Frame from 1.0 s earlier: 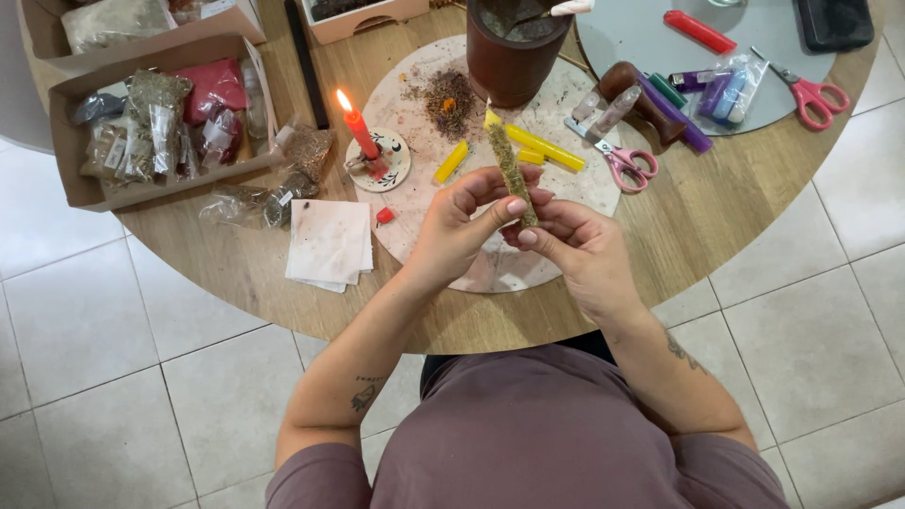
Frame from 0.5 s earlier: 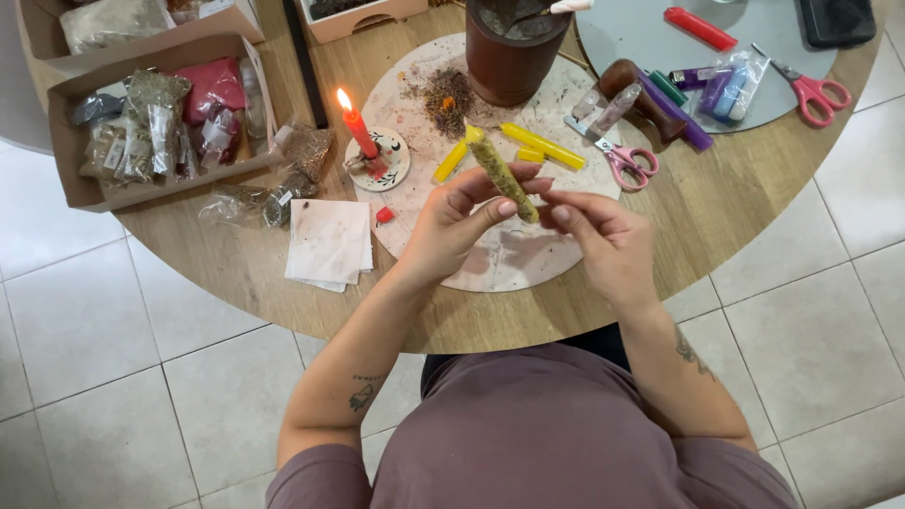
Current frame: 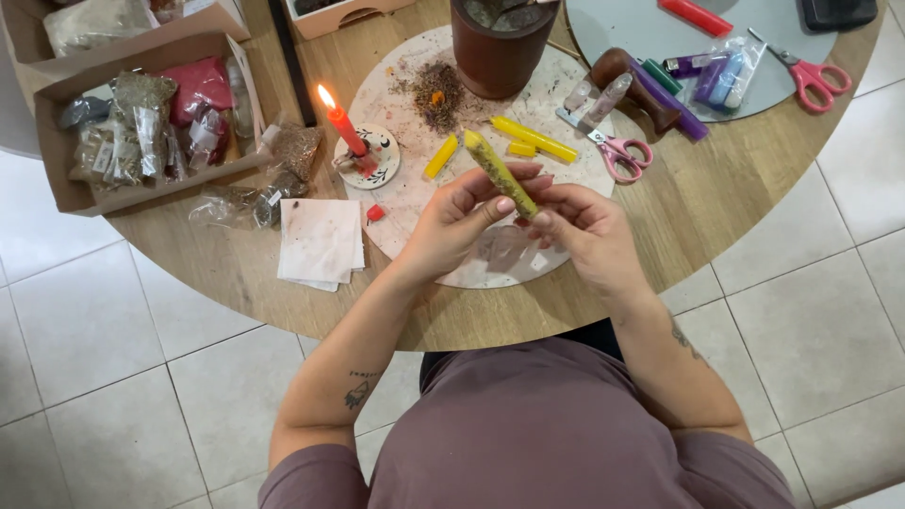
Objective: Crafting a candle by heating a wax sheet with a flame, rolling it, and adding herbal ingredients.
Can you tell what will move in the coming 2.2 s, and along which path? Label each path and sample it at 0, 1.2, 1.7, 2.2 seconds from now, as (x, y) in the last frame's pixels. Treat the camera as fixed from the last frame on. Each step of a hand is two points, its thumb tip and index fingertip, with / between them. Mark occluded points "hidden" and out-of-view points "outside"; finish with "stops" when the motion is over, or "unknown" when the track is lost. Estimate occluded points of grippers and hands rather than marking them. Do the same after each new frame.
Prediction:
herb-coated yellow candle: (502, 177) (496, 198) stops
small gold spoon with pale handle: (525, 6) outside outside outside
left hand: (518, 202)/(534, 166) (466, 213)/(460, 197) (462, 209)/(453, 195) (455, 205)/(449, 190)
right hand: (540, 207)/(535, 189) outside outside outside

